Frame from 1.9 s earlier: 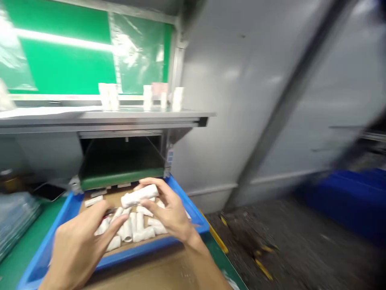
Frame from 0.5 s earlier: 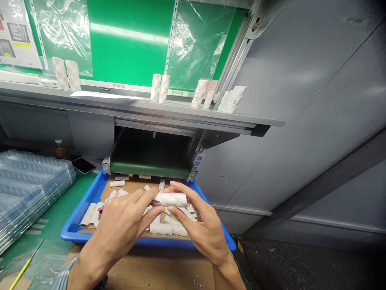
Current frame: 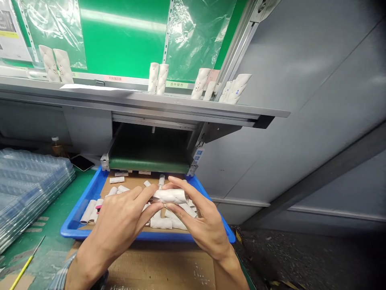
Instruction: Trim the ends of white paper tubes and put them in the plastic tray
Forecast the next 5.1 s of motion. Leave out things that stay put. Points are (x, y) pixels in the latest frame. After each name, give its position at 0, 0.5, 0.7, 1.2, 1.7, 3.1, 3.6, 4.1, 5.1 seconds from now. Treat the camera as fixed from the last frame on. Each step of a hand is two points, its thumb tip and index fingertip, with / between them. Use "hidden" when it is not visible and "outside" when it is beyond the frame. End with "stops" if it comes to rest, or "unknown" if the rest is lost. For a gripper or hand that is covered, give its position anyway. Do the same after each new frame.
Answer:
white paper tube: (169, 196) (172, 196) (172, 195) (167, 190) (167, 190) (162, 197) (162, 200) (161, 197) (159, 198)
pink-handled trimming knife: (100, 208) (100, 207) (102, 202) (136, 199) (137, 197) (148, 194) (150, 197) (103, 201) (151, 197)
left hand: (160, 203)/(156, 188) (162, 204)/(158, 188) (161, 202)/(159, 185) (157, 194)/(156, 183) (157, 193)/(158, 183) (162, 200)/(147, 198) (164, 203)/(147, 202) (162, 202)/(147, 204) (162, 203)/(144, 206)
right hand: (167, 203)/(168, 178) (168, 204)/(170, 178) (169, 202)/(171, 180) (172, 194)/(171, 170) (175, 194)/(172, 172) (165, 202)/(154, 188) (167, 205)/(153, 192) (164, 203)/(156, 190) (163, 203)/(158, 186)

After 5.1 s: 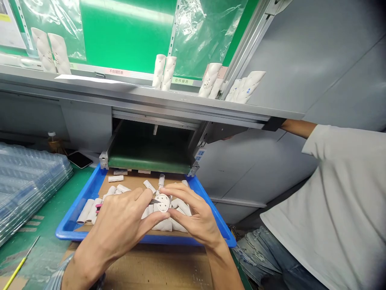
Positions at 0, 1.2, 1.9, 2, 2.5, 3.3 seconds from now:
white paper tube: (162, 203) (168, 203) (169, 198) stops
pink-handled trimming knife: (153, 201) (107, 214) hidden hidden hidden hidden
left hand: (165, 209)/(145, 210) (170, 208)/(153, 214) (151, 195)/(160, 178) (150, 197)/(162, 176) (155, 201)/(166, 188) (155, 201)/(165, 190)
right hand: (165, 209)/(161, 191) (170, 206)/(176, 198) (165, 200)/(170, 186) (167, 199)/(171, 185) (167, 198)/(170, 186) (167, 200)/(167, 186)

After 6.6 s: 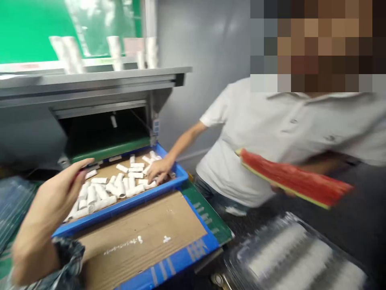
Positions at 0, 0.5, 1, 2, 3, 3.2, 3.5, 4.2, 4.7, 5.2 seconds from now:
white paper tube: hidden hidden hidden (115, 158) (110, 161) (110, 160) (110, 160) (112, 161) (110, 167) (114, 165)

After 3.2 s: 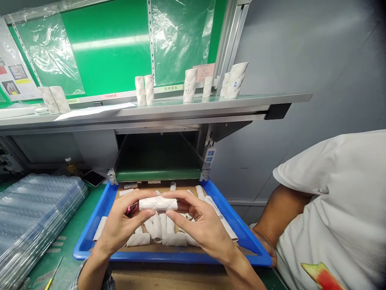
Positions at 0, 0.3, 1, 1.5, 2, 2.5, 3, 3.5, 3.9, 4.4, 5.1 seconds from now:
white paper tube: (158, 204) (158, 202) (160, 204) (156, 210) (161, 210) (161, 220) (160, 216) (157, 213) (158, 210) (160, 208) (160, 207)
pink-handled trimming knife: (131, 209) (131, 208) (129, 210) (140, 213) (143, 209) (149, 220) (149, 219) (147, 216) (149, 214) (106, 222) (131, 206)
left hand: (156, 208)/(156, 196) (154, 208)/(155, 193) (152, 211)/(153, 196) (160, 217)/(154, 202) (154, 214)/(145, 215) (161, 229)/(149, 223) (157, 221)/(147, 226) (158, 221)/(147, 222) (158, 217)/(148, 221) (157, 217)/(150, 223) (147, 210)/(157, 194)
right hand: (166, 210)/(161, 197) (166, 212)/(161, 195) (167, 211)/(165, 189) (155, 216)/(156, 203) (163, 215)/(155, 202) (168, 223)/(152, 211) (164, 220)/(154, 207) (162, 215)/(154, 201) (161, 212)/(159, 203) (160, 213)/(158, 200) (165, 211)/(158, 196)

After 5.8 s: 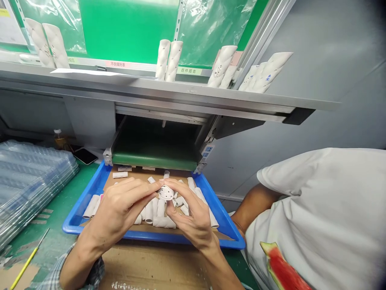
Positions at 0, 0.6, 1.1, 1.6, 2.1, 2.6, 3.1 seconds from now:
white paper tube: (166, 193) (165, 197) (164, 190) (166, 207) (166, 189) (163, 192) (163, 192)
pink-handled trimming knife: (137, 193) (136, 196) (139, 205) (128, 200) (114, 198) (103, 196) (102, 197)
left hand: (152, 196)/(164, 185) (157, 196)/(165, 182) (163, 199)/(173, 196) (152, 187)/(160, 185) (149, 182)/(142, 194) (166, 200)/(146, 199) (164, 199)/(147, 200)
right hand: (170, 196)/(164, 183) (165, 203)/(176, 172) (174, 184)/(158, 172) (176, 190)/(158, 179) (166, 194)/(165, 180) (164, 198)/(161, 182) (165, 198)/(161, 181)

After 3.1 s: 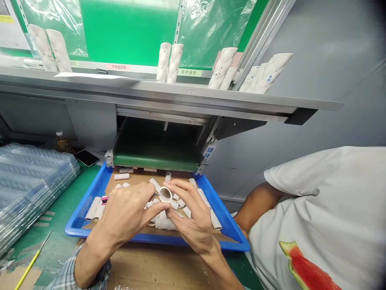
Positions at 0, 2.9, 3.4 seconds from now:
right hand: (167, 200)/(164, 183) (172, 135)/(177, 133) unknown

